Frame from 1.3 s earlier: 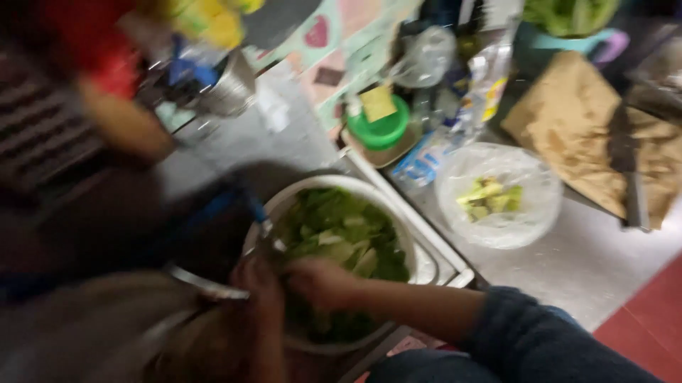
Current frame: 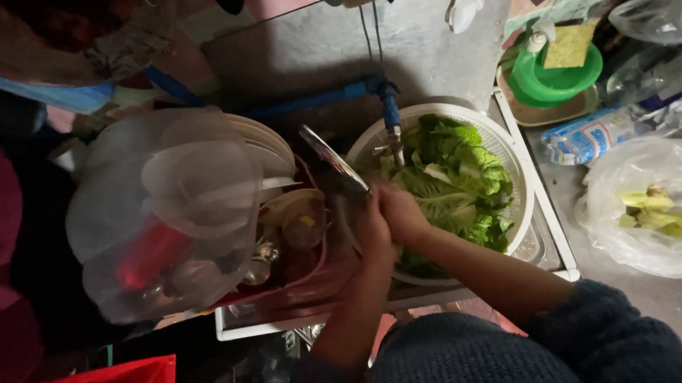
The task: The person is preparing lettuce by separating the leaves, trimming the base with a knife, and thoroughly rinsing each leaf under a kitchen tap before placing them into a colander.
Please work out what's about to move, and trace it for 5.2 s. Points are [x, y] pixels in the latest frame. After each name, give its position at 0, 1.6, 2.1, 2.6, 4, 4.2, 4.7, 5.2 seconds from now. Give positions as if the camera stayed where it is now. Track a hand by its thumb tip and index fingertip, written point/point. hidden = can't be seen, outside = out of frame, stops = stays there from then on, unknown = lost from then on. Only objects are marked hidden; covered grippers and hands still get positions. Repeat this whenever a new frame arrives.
clear plastic bag of scraps: [639, 207] [639, 207] [639, 207] [636, 197] [669, 167] stops
left hand: [372, 185]/[359, 188] [384, 174]/[375, 163] unknown
right hand: [370, 201]/[370, 195] outside outside outside outside outside outside outside

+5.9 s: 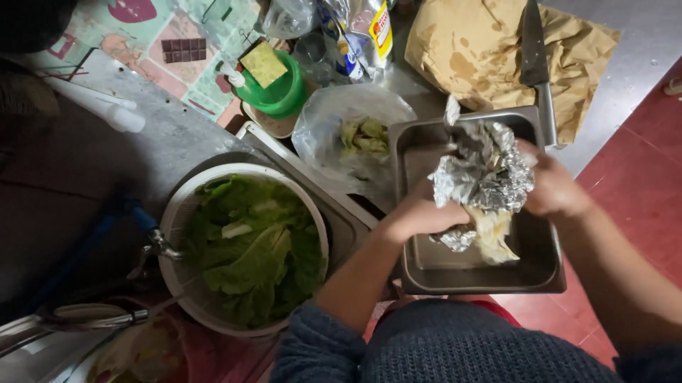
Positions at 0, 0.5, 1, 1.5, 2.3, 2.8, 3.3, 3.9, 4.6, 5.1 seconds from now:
rectangular steel tray: [476, 202] [476, 202] [476, 202] [476, 202] [470, 212] [406, 229] [312, 253] [227, 305] [231, 303] [245, 295]
crumpled foil and greasy paper: [482, 183] [489, 180] [357, 117] [380, 116] [359, 123] [379, 112] stops
clear plastic bag of scraps: [352, 138] [352, 138] [375, 105] [351, 110] [368, 120] stops
left hand: [471, 208]/[470, 213] [460, 201]/[459, 204] [367, 154]/[352, 130] [375, 144]/[352, 111] [354, 154]/[336, 113] [223, 241]/[230, 237] [175, 296]/[195, 272] [199, 276]/[203, 265] [251, 266]/[236, 239] [284, 237]/[296, 230]
right hand: [518, 172]/[505, 161] [518, 155]/[510, 138] [397, 87]/[394, 81] [386, 69]/[389, 67] [544, 193]/[552, 186] unknown

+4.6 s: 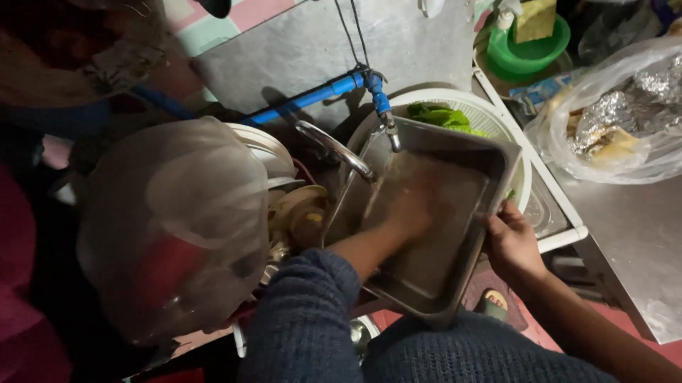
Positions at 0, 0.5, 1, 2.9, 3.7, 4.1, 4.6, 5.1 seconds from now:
left hand: [438, 195]/[426, 165] [495, 182]/[484, 187] [421, 184]/[409, 164] [387, 184]/[369, 175] [389, 194]/[393, 175] [445, 144]/[442, 139] [431, 185]/[429, 165] [367, 246]/[369, 228]
right hand: [474, 217]/[481, 213] [475, 221]/[485, 219] [467, 221]/[476, 216] [479, 214]/[483, 213] [479, 212]/[486, 213] [483, 216]/[490, 217] [482, 217]/[490, 218] [488, 214]/[497, 218]

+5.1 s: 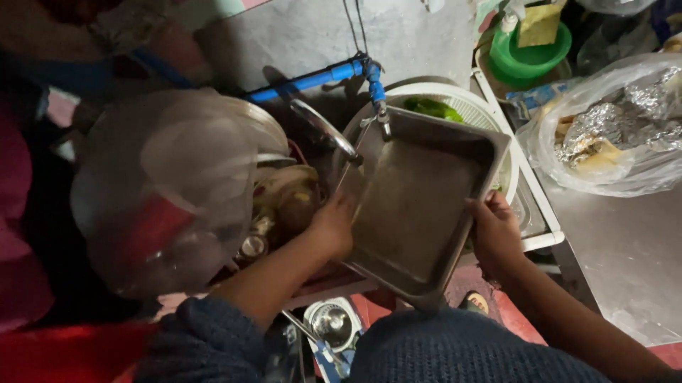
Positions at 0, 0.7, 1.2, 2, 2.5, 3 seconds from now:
rectangular steel tray: [418, 204] [446, 194] [448, 207] [513, 149] [523, 117] [519, 111]
left hand: [352, 224]/[356, 208] [366, 235]/[369, 221] [393, 195]/[404, 164] [395, 184]/[369, 171] [391, 150]/[393, 147] [409, 166]/[405, 164]
right hand: [468, 201]/[476, 205] [491, 203]/[503, 209] [506, 199]/[516, 200] [556, 156]/[575, 165] [572, 91]/[593, 115] [572, 101]/[590, 128]

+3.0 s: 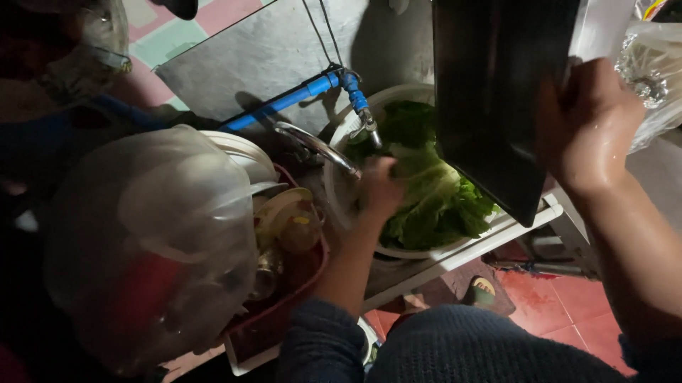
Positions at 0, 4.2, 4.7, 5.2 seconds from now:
rectangular steel tray: [506, 96] [636, 217] stops
left hand: [401, 168]/[397, 167] [370, 148]/[338, 172] [375, 147]/[333, 151] [361, 168]/[339, 174]

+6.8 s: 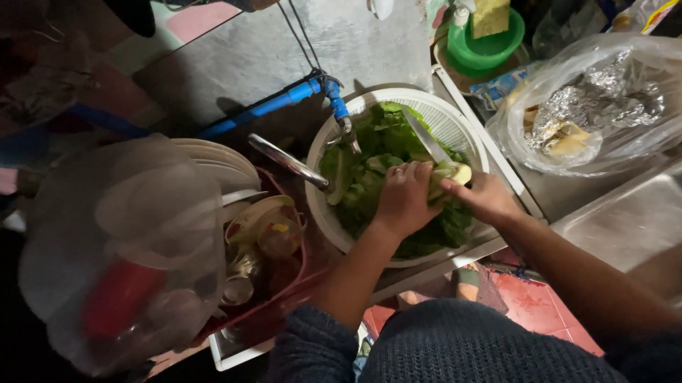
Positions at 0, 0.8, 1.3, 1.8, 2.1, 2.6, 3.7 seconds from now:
large kitchen knife: [439, 155] [422, 156] [422, 153] [504, 174] [573, 213] outside outside
head of romaine lettuce: [418, 181] [408, 181] [409, 176] [401, 158] [408, 141] outside outside
lettuce stem end: hidden hidden hidden [519, 194] [597, 248] outside outside
left hand: [444, 194]/[429, 165] [433, 202]/[418, 176] [432, 189]/[417, 166] [412, 161]/[395, 127] [418, 138]/[399, 109] outside outside
right hand: [437, 190]/[457, 201] [428, 182]/[449, 204] [426, 174]/[440, 195] [499, 190]/[516, 218] [578, 246]/[595, 274] outside outside

